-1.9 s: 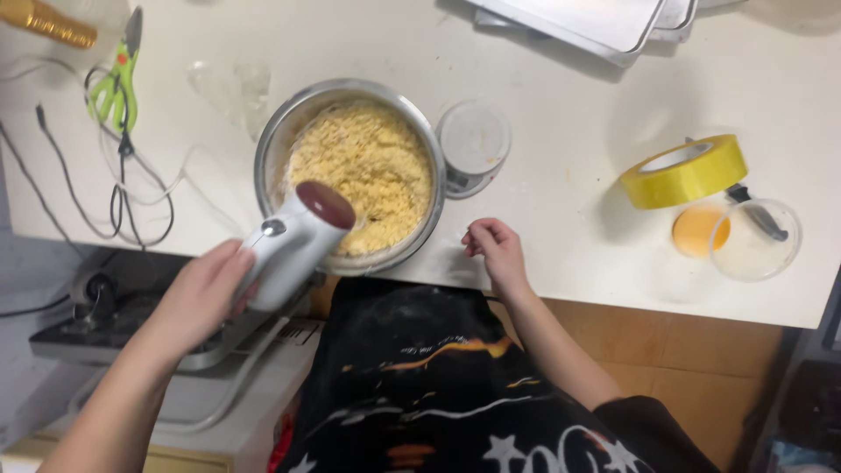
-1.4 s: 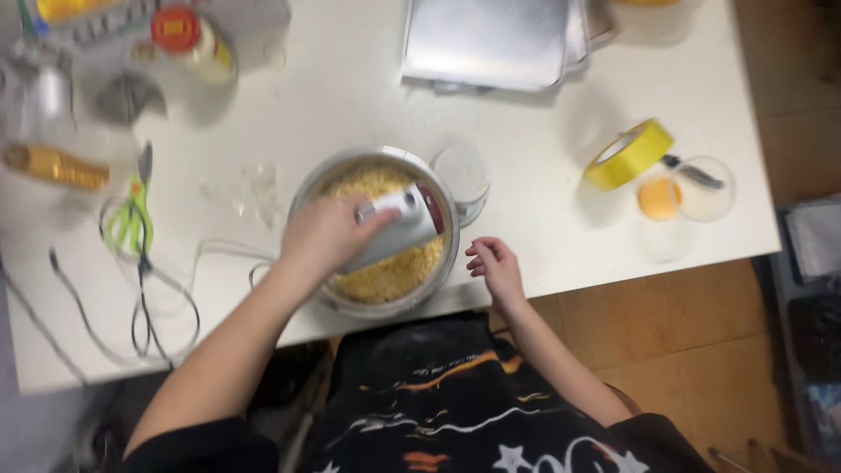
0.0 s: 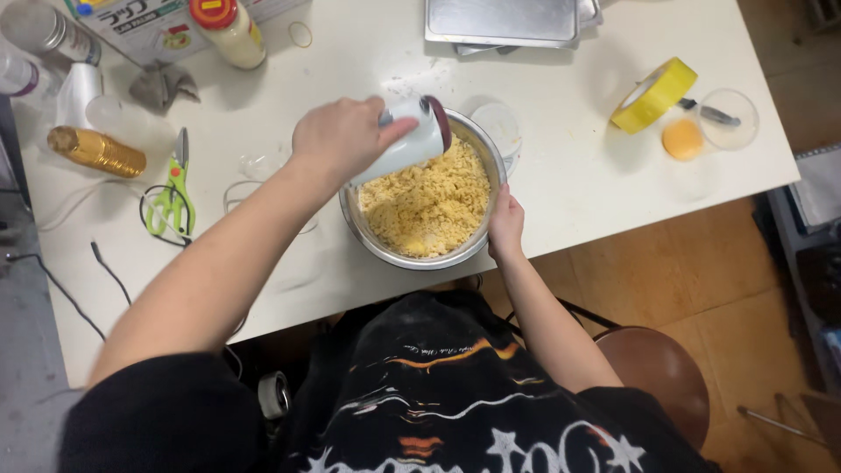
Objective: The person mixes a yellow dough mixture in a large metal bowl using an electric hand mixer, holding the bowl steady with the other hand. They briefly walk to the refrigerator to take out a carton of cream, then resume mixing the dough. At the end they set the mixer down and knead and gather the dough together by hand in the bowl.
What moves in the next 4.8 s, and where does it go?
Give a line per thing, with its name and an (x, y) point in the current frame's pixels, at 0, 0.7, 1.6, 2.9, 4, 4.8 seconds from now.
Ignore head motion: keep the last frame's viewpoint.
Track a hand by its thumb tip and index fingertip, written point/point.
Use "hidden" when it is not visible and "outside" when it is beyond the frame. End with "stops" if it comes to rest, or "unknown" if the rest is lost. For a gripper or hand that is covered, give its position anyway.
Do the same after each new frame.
white and maroon electric hand mixer: (401, 139) (427, 153) (413, 184) (415, 230) (310, 228) (283, 244)
large metal bowl of yellow dough: (423, 189) (415, 196) (418, 191) (419, 193) (381, 195) (352, 200)
left hand: (413, 128)/(371, 131) (440, 114)/(409, 129) (413, 157)/(395, 178) (430, 219)/(403, 234) (316, 227)/(278, 248) (295, 222)/(256, 254)
right hand: (506, 174)/(480, 183) (512, 174)/(480, 179) (514, 172)/(481, 175) (511, 177)/(480, 182) (468, 162)/(443, 175) (440, 151)/(417, 174)

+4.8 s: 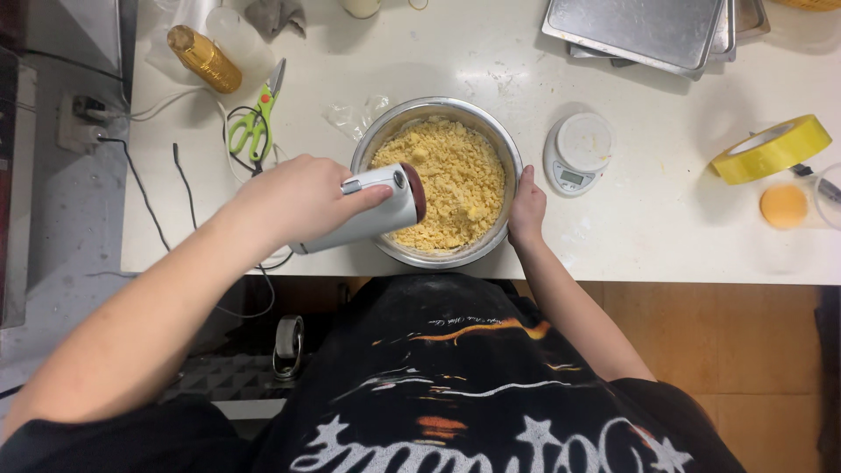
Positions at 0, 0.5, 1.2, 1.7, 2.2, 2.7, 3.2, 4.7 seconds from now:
white and maroon electric hand mixer: (368, 208) (358, 206) (379, 140) (349, 133) (392, 99) (461, 146) (468, 98) (467, 104)
large metal bowl of yellow dough: (436, 183) (441, 183) (438, 182) (427, 174) (428, 166) (441, 170) (441, 177) (441, 183)
left hand: (388, 190)/(338, 209) (374, 183)/(323, 208) (393, 106)/(351, 130) (356, 112)/(311, 128) (398, 60)/(364, 97) (479, 104)/(437, 137) (486, 47)/(445, 96) (496, 67)/(449, 94)
right hand: (531, 158)/(498, 175) (536, 156)/(502, 175) (532, 153)/(499, 172) (507, 160)/(492, 178) (505, 160)/(492, 172) (515, 155)/(504, 164) (531, 149)/(503, 163) (529, 150)/(503, 172)

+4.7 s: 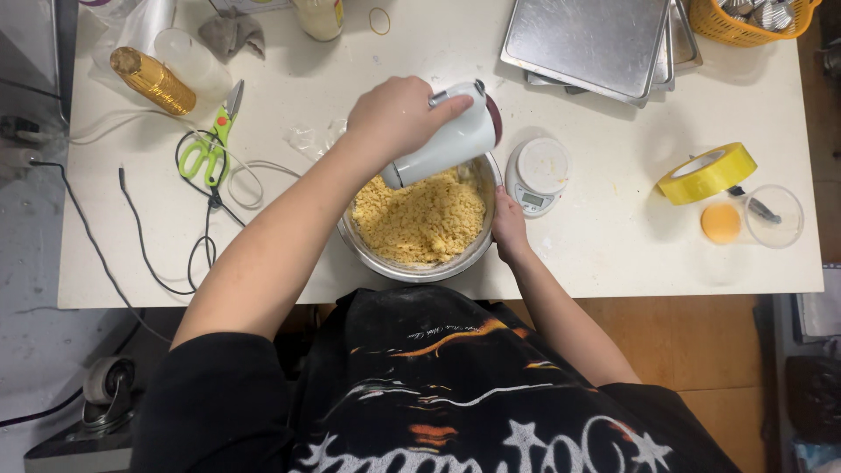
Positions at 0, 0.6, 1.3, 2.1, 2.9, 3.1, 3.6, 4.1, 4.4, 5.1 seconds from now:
white and maroon electric hand mixer: (444, 135) (435, 233) (466, 186) (432, 178) (495, 180) (504, 177) (465, 183) (502, 178) (533, 146) (467, 147)
large metal bowl of yellow dough: (419, 202) (425, 191) (443, 176) (436, 175) (490, 181) (488, 177) (482, 176) (490, 178) (484, 179) (471, 179)
left hand: (470, 104)/(426, 125) (433, 248)/(406, 250) (471, 187)/(447, 183) (432, 188)/(414, 192) (491, 180)/(465, 192) (504, 180)/(476, 190) (460, 187)/(444, 191) (501, 178)/(479, 184) (540, 125)/(516, 104) (476, 131)/(445, 136)
right hand: (499, 172)/(476, 192) (508, 170)/(483, 184) (527, 149)/(504, 172) (522, 147)/(489, 164) (567, 129)/(542, 153) (568, 132)/(541, 151) (560, 135)/(533, 151) (568, 129)/(540, 148) (561, 129)/(540, 150) (547, 149)/(523, 166)

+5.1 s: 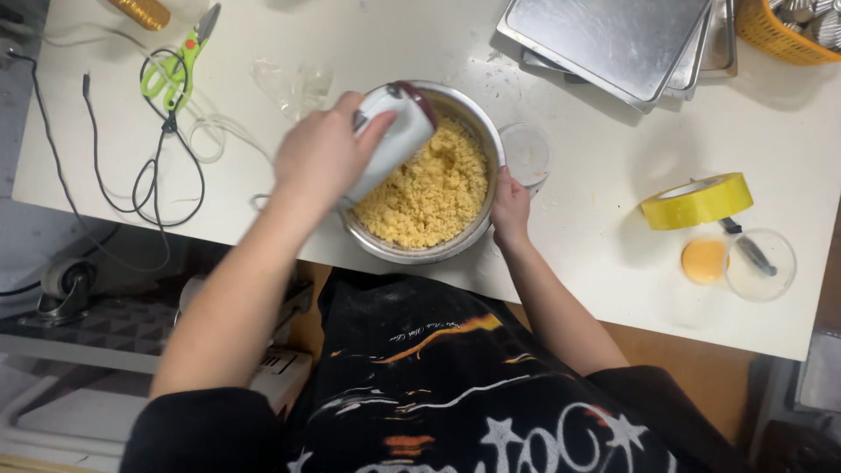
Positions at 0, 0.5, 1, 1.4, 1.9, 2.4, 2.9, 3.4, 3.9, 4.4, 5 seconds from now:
white and maroon electric hand mixer: (388, 139) (370, 169) (441, 99) (417, 140) (407, 170) (420, 150) (390, 153) (404, 173) (392, 140) (377, 152) (404, 162)
large metal bowl of yellow dough: (418, 173) (422, 156) (418, 159) (416, 155) (417, 155) (422, 157) (422, 156) (420, 163) (417, 165) (418, 165) (423, 160)
left hand: (392, 123)/(369, 123) (365, 149)/(343, 150) (453, 51)/(423, 61) (412, 119)/(397, 120) (403, 151)/(387, 150) (416, 147)/(398, 143) (381, 135)/(366, 138) (398, 167)/(385, 164) (393, 112)/(366, 120) (377, 126)/(362, 134) (411, 147)/(382, 154)
right hand: (505, 156)/(480, 170) (509, 144)/(483, 164) (506, 137)/(485, 156) (503, 138)/(475, 152) (505, 134)/(477, 151) (510, 129)/(486, 142) (507, 132)/(478, 150) (507, 130)/(479, 151) (506, 134)/(479, 157) stops

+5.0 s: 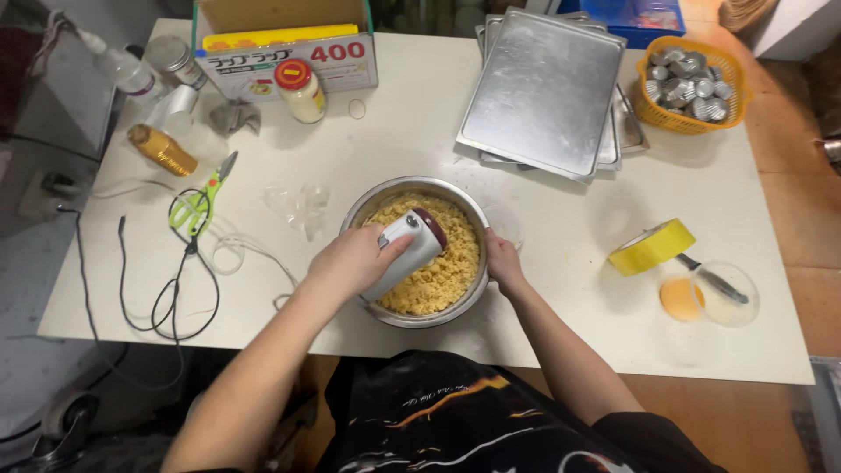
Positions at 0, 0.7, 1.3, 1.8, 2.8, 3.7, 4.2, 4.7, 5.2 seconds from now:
white and maroon electric hand mixer: (402, 252) (419, 216) (369, 285) (421, 242) (418, 250) (365, 283) (407, 241) stops
large metal bowl of yellow dough: (417, 251) (420, 258) (406, 254) (400, 256) (412, 260) (405, 258) stops
left hand: (407, 239)/(383, 249) (424, 185)/(407, 204) (372, 268)/(355, 282) (427, 236)/(404, 249) (426, 243)/(410, 261) (367, 272)/(351, 281) (405, 227)/(395, 231) (407, 224)/(391, 236) (406, 230)/(392, 241)
right hand: (485, 221)/(468, 240) (484, 220)/(465, 240) (478, 229)/(460, 247) (472, 233)/(454, 251) (479, 219)/(464, 241) (479, 229)/(466, 249) (476, 221)/(458, 238) stops

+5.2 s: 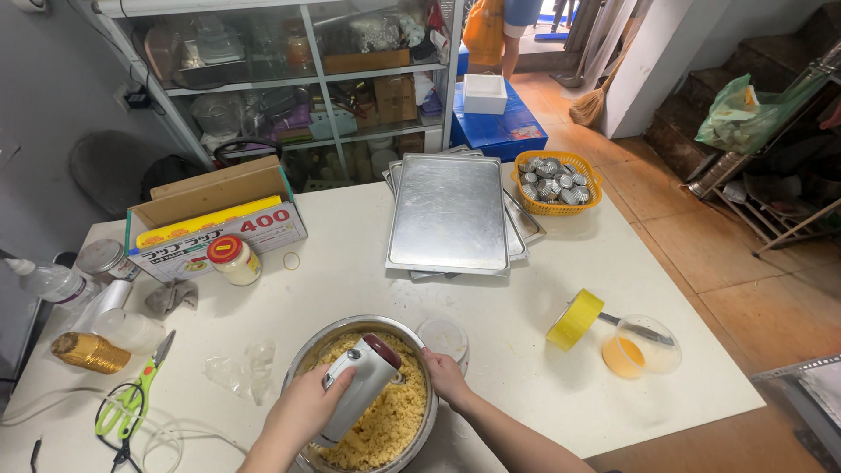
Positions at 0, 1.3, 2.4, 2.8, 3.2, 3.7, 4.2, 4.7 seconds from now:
white and maroon electric hand mixer: (356, 385) (358, 382) (312, 381) (290, 456) (348, 394) (310, 392) (341, 360) (348, 346)
left hand: (351, 371)/(341, 385) (355, 365)/(342, 383) (319, 364)/(294, 380) (286, 440)/(280, 463) (328, 368)/(327, 404) (318, 374)/(300, 404) (333, 327)/(326, 356) (353, 320)/(338, 349)

